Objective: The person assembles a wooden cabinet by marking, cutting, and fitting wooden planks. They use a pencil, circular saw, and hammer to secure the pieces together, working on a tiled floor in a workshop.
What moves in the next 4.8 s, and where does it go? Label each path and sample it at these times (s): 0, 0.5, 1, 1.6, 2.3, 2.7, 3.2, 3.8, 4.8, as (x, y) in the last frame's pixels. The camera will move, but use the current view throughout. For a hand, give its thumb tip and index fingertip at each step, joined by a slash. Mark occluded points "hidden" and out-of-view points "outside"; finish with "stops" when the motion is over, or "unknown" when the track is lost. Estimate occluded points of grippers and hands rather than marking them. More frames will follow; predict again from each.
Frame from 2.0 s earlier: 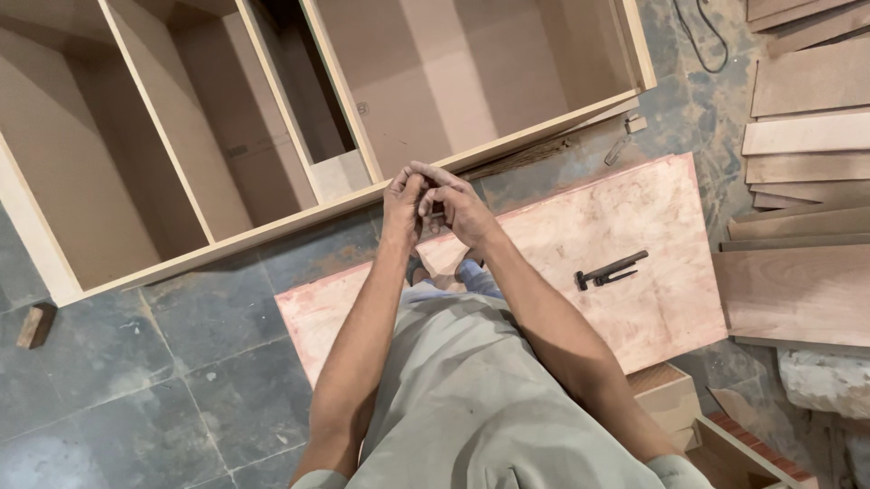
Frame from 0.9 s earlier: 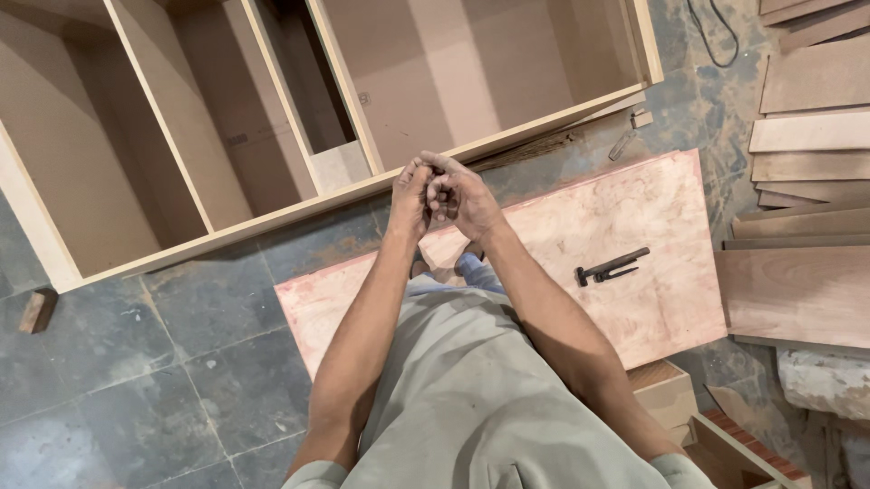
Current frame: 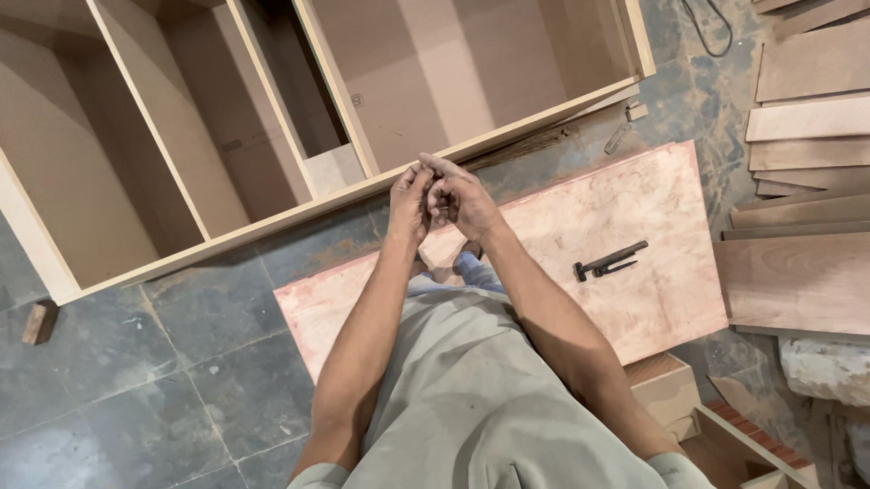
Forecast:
small bunch of dark nails: (435, 187) (431, 199) (429, 194) (437, 164) (423, 180) (396, 180) (396, 175) (382, 198) (356, 200)
left hand: (427, 166)/(432, 172) (418, 173)/(423, 182) (418, 169)/(422, 172) (427, 152)/(432, 155) (411, 159)/(419, 163) (385, 166)/(389, 172) (380, 162)/(392, 166) (336, 194)/(354, 204) (336, 196)/(343, 185)
right hand: (446, 183)/(424, 160) (435, 194)/(411, 167) (434, 185)/(410, 164) (467, 153)/(428, 137) (437, 159)/(403, 151) (403, 183)/(373, 161) (414, 157)/(396, 153) (389, 189)/(380, 186) (354, 202)/(343, 197)

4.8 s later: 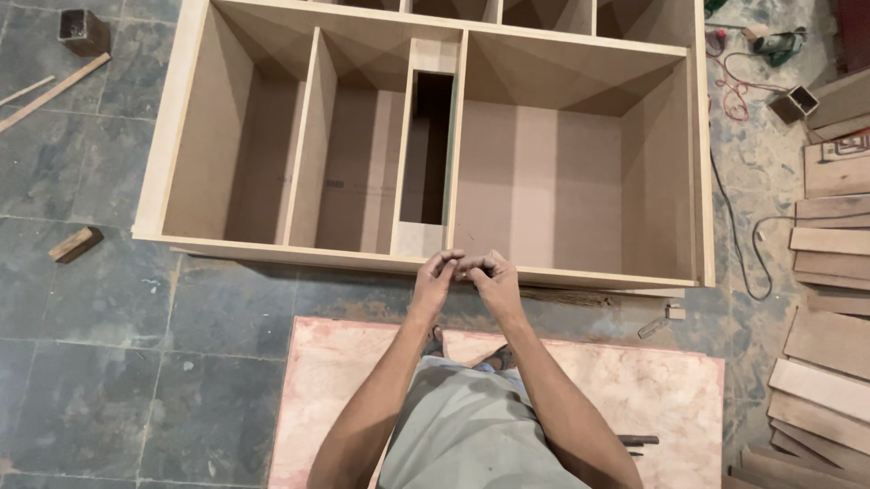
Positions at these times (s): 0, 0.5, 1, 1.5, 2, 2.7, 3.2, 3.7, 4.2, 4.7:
small bunch of dark nails: (469, 270) (493, 279) (513, 284) (504, 279) (505, 281) (492, 268) (495, 268) (494, 271) (492, 271) (501, 274)
left hand: (453, 260)/(460, 254) (495, 260)/(500, 263) (516, 263)/(518, 273) (505, 256)/(505, 264) (507, 254)/(505, 265) (478, 251)/(484, 253) (468, 249)/(476, 253) (474, 250)/(481, 255) stops
right hand: (470, 270)/(463, 263) (502, 276)/(493, 249) (517, 286)/(517, 252) (504, 286)/(505, 249) (508, 281)/(507, 245) (506, 266)/(494, 261) (502, 268)/(492, 261) (499, 270)/(490, 263) (496, 270)/(485, 265) (504, 275)/(493, 268)

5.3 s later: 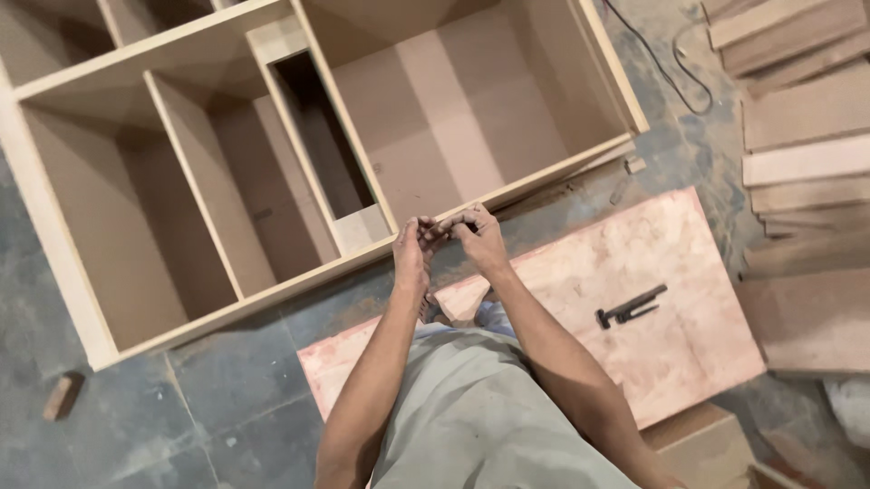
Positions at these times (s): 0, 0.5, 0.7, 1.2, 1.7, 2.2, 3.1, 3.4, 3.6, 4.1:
small bunch of dark nails: (465, 225) (562, 225) (605, 222) (705, 226) (783, 161) (830, 60) hidden hidden hidden hidden
left hand: (412, 220)/(425, 223) (501, 202)/(513, 209) (548, 198)/(560, 206) (664, 196)/(672, 204) (738, 136)/(746, 144) (785, 43)/(795, 49) outside outside outside outside
right hand: (454, 227)/(444, 227) (546, 223)/(540, 220) (589, 222)/(586, 215) (699, 218)/(689, 206) (772, 161)/(765, 149) (824, 58)/(819, 62) outside outside outside outside

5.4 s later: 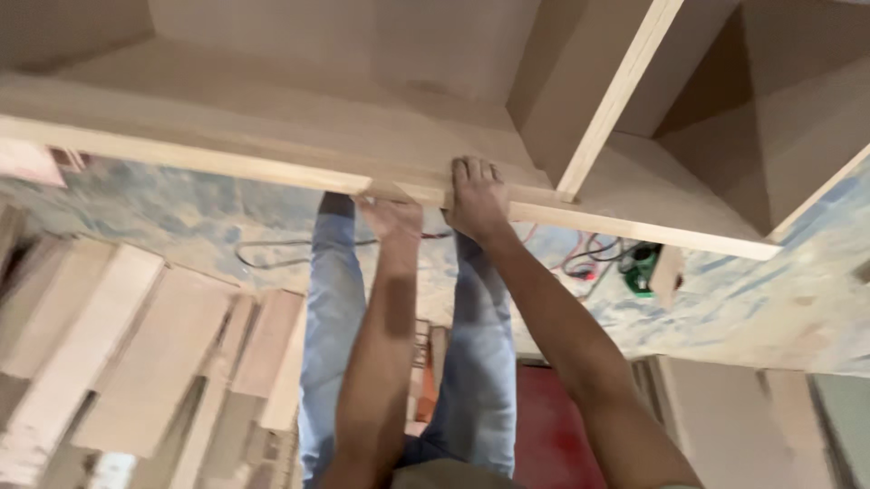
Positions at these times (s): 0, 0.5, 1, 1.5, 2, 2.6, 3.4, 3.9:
long narrow wooden strip: (258, 145) (258, 145) (258, 145) (258, 145) (254, 144) (265, 142) (280, 146) (281, 150)
left hand: (347, 189)/(376, 162) (394, 155)/(366, 195) (425, 154)/(405, 149) (424, 151)/(404, 155) (255, 129)/(235, 114) (261, 127)/(243, 120) (247, 128)/(237, 126) (252, 127)/(234, 123)
right hand: (450, 196)/(456, 157) (448, 200)/(457, 157) (445, 209)/(460, 160) (447, 216)/(463, 153) (349, 177)/(387, 139) (351, 174)/(390, 140) (393, 188)/(446, 159) (394, 182)/(447, 158)

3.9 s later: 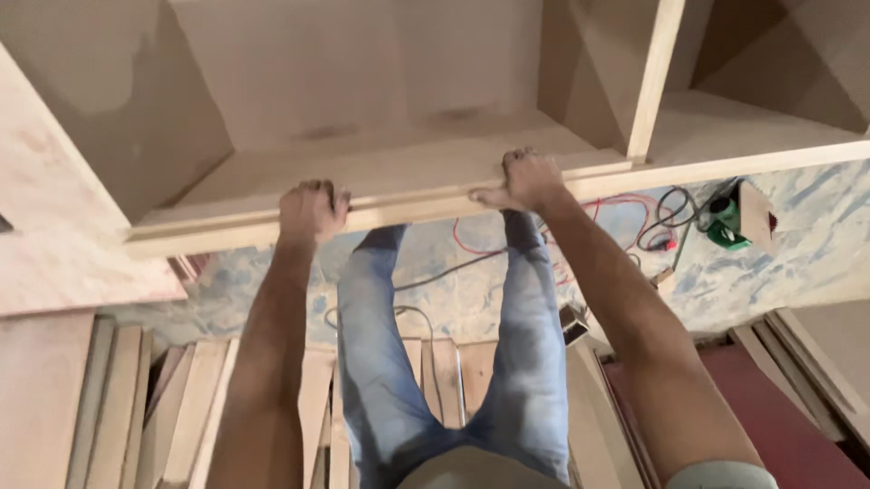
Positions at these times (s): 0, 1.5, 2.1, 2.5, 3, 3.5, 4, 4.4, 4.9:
long narrow wooden strip: (381, 197) (383, 200) (393, 242) (421, 274) (510, 320) (509, 293) (395, 258) (433, 198) (431, 179)
left hand: (347, 190)/(329, 193) (330, 221)/(303, 212) (305, 287)/(296, 252) (393, 345)/(388, 317) (505, 419)/(522, 397) (520, 421)/(526, 399) (429, 356)/(430, 345) (444, 286)/(449, 256) (390, 302)/(398, 270)
right hand: (476, 197)/(513, 163) (471, 206)/(492, 176) (501, 265)/(502, 230) (550, 331)/(563, 300) (616, 442)/(643, 427) (599, 406)/(651, 416) (520, 392)/(537, 380) (496, 421)/(507, 412) (504, 405)/(511, 393)

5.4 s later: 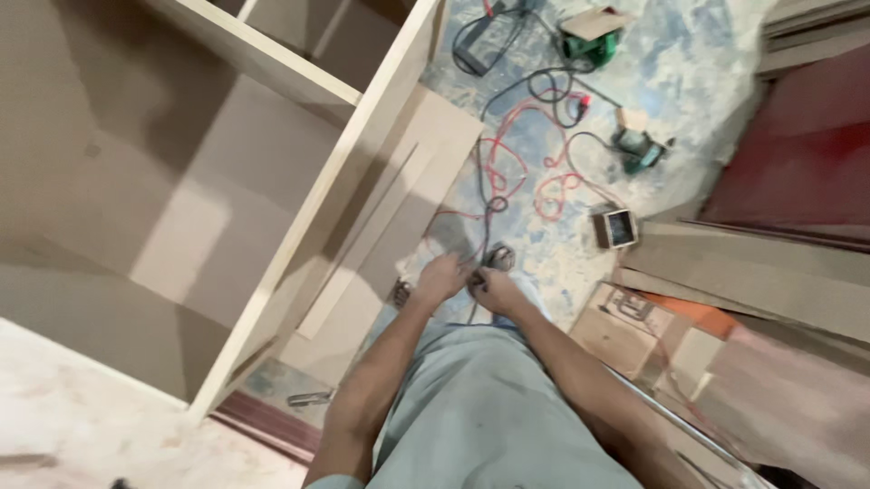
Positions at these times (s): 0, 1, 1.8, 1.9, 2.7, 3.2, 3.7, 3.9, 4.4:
white plastic container of nails: outside outside outside outside outside outside outside (517, 34) (555, 145)
left hand: (470, 269)/(462, 262) (434, 65)/(405, 99) outside outside outside outside outside (548, 20)/(547, 20) (598, 132)/(591, 122)
right hand: (476, 288)/(477, 282) (587, 74)/(582, 79) outside outside outside outside outside (504, 9)/(499, 14) (541, 112)/(546, 120)

